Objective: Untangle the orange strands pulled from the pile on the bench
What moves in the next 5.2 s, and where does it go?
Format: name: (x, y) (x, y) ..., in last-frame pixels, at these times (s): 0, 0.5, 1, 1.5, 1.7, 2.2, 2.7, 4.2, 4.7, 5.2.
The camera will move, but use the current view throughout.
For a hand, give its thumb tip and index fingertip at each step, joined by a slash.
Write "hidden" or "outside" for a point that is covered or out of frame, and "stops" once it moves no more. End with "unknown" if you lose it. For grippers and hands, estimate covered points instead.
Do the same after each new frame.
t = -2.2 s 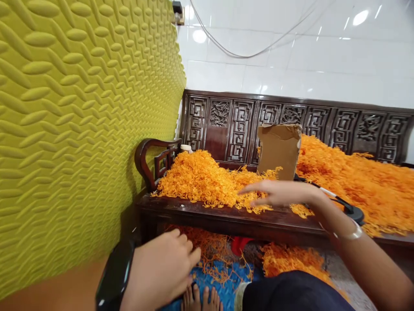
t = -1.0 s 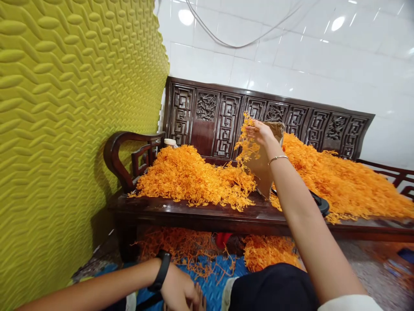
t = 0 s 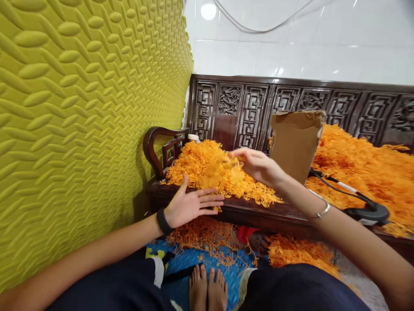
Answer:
bunch of orange plastic strands: (220, 173) (189, 222) (191, 222) (181, 219) (184, 224) (196, 234) (180, 233) (184, 227) (182, 234) (183, 249)
left hand: (190, 175)/(218, 191) (182, 176)/(195, 185) (194, 190)/(198, 185) (200, 199)/(200, 207) (213, 207)/(205, 223) (213, 229)/(206, 238) (203, 200)/(207, 210) (192, 180)/(198, 182) (199, 193)/(206, 197) (214, 222)/(213, 232)
right hand: (243, 155)/(232, 156) (201, 242)/(189, 247) (207, 231)/(202, 233) (218, 219)/(211, 206) (218, 209)/(213, 195) (214, 224)/(220, 231) (234, 176)/(233, 176) (217, 165)/(214, 171) (200, 208)/(209, 214) (238, 252)/(252, 258)

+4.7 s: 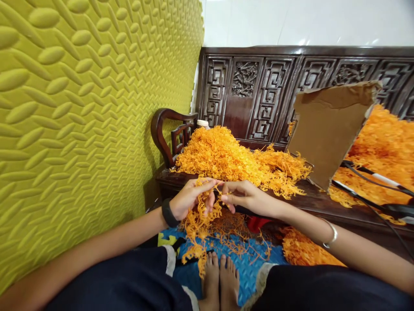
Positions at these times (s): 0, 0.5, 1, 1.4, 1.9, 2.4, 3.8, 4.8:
bunch of orange plastic strands: (199, 226) (202, 244) (198, 218) (198, 225) (198, 220) (203, 227) (194, 231) (199, 252)
left hand: (217, 182)/(223, 186) (238, 216)/(235, 226) (209, 176)/(220, 184) (222, 191)/(227, 196) (229, 201)/(216, 221) (228, 190)/(230, 210) (230, 210)/(223, 217) (252, 259)/(239, 266)
right hand: (220, 199)/(229, 206) (268, 252)/(286, 259) (243, 153)/(239, 139) (220, 160)/(215, 162) (223, 189)/(227, 194) (263, 151)/(263, 149) (227, 215)/(234, 217) (265, 263)/(279, 265)

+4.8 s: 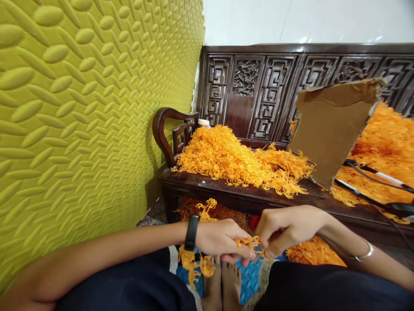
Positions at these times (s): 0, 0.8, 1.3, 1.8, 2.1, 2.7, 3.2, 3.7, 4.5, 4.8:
bunch of orange plastic strands: (202, 251) (211, 225) (208, 225) (208, 226) (209, 226) (197, 221) (202, 227) (203, 231) (199, 230) (199, 231)
left hand: (256, 258)/(243, 265) (223, 180)/(233, 193) (216, 173)/(233, 189) (214, 174)/(229, 180) (217, 175)/(231, 182) (228, 193)/(218, 194) (238, 212)/(232, 208) (244, 218)/(233, 213) (233, 211)/(225, 211) (242, 218)/(234, 221)
right hand: (269, 262)/(283, 263) (263, 187)/(267, 192) (243, 142)/(244, 137) (227, 143)/(228, 146) (210, 199)/(220, 192) (232, 203)/(237, 204) (236, 212)/(243, 208) (237, 212)/(242, 218) (247, 227)/(251, 223) (244, 223)/(249, 217)

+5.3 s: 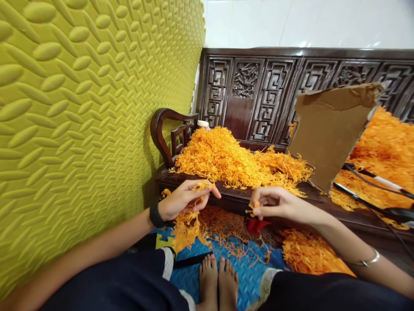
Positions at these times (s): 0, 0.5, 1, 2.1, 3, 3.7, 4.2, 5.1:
bunch of orange plastic strands: (188, 226) (201, 228) (188, 228) (185, 238) (214, 223) (210, 220) (193, 235) (176, 237)
left hand: (214, 189)/(218, 199) (217, 182)/(226, 189) (226, 197)/(212, 211) (225, 213)/(205, 223) (229, 205)/(225, 183) (223, 190)/(220, 180) (236, 240)/(229, 239) (226, 261)/(218, 259)
right hand: (256, 215)/(258, 210) (239, 152)/(238, 142) (219, 167)/(227, 176) (266, 235)/(270, 242) (238, 146)/(242, 138) (215, 198)/(221, 205) (235, 240)/(240, 245) (270, 270)/(279, 276)

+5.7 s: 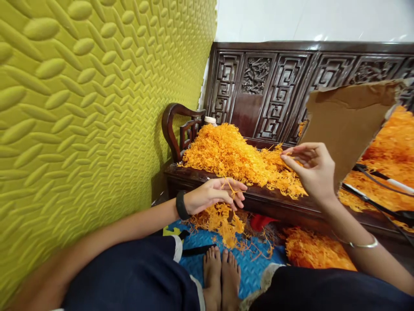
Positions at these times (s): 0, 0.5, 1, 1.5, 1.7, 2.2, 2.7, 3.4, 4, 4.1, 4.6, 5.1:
bunch of orange plastic strands: (224, 219) (213, 211) (213, 211) (226, 221) (230, 226) (221, 244) (223, 242) (214, 239) (233, 233) (239, 231) (230, 216) (225, 219)
left hand: (238, 202)/(248, 192) (228, 177)/(236, 176) (226, 173)/(231, 165) (239, 186)/(241, 181) (246, 212)/(241, 192) (242, 200)/(238, 203) (248, 210)/(236, 211) (258, 191)/(239, 200) (235, 179)/(237, 192) (237, 179)/(243, 189) (225, 173)/(231, 175) (230, 182)/(231, 189)
right hand: (282, 159)/(297, 152) (248, 147)/(254, 135) (237, 189)/(243, 196) (230, 200)/(239, 200) (229, 196)/(238, 195) (232, 193)/(243, 196) (235, 198)/(241, 201) (255, 175)/(259, 182) (331, 153)/(352, 155) (310, 140)/(327, 137) (247, 137)/(247, 135) (224, 203)/(221, 200)

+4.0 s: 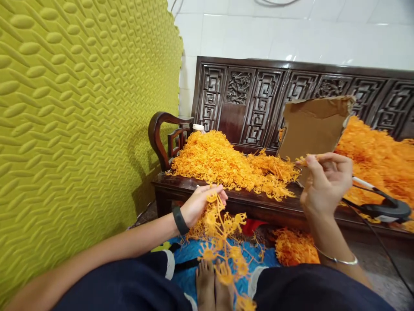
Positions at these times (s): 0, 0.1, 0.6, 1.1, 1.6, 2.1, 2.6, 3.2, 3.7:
bunch of orange plastic strands: (224, 242) (229, 239) (220, 225) (216, 228) (218, 246) (211, 250) (199, 256) (225, 251) (222, 219)
left hand: (223, 186)/(225, 199) (225, 186)/(232, 196) (214, 181)/(219, 182) (219, 189)/(221, 196) (234, 212)/(227, 213) (232, 220)/(224, 224) (238, 249)/(219, 246) (237, 198)/(229, 210) (216, 177)/(222, 189)
right hand: (304, 158)/(320, 159) (287, 147)/(300, 144) (233, 145)/(233, 142) (213, 211)/(211, 209) (229, 195)/(231, 200) (230, 209)/(234, 210) (250, 230)/(245, 230) (257, 164)/(260, 162) (228, 154)/(229, 144)

